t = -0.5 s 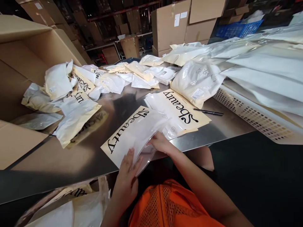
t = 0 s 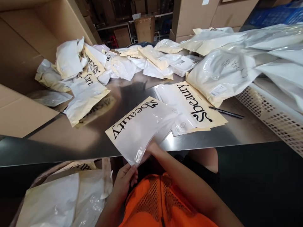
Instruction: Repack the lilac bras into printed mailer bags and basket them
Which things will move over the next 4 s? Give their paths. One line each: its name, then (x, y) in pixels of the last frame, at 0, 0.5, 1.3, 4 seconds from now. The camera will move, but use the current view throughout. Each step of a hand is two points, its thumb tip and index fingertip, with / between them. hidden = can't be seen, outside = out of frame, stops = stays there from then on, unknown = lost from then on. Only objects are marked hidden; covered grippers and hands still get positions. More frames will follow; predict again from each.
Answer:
Sbeauty printed mailer bag: (141, 128) (131, 128) (127, 135) outside
left hand: (137, 164)/(136, 174) (119, 162)/(117, 173) (144, 148)/(145, 165) unknown

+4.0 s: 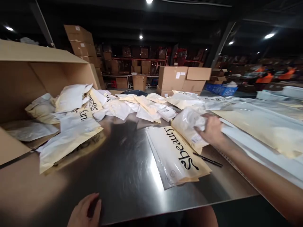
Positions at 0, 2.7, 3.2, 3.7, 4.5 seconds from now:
white and cream mailer bag with barcode label: hidden (125, 137) (125, 137) (125, 137) (139, 182)
right hand: (197, 124)/(205, 116) (252, 80)/(237, 80) (178, 139)/(174, 135) (167, 195)/(161, 184) (161, 222)/(166, 224)

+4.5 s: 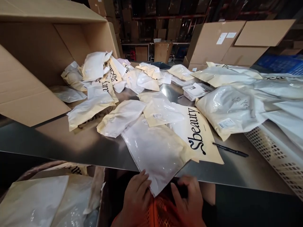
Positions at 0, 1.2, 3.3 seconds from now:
white and cream mailer bag with barcode label: (154, 150) (171, 163) hidden
right hand: (172, 183)/(176, 186) (221, 181)/(220, 192) (182, 120)/(180, 118)

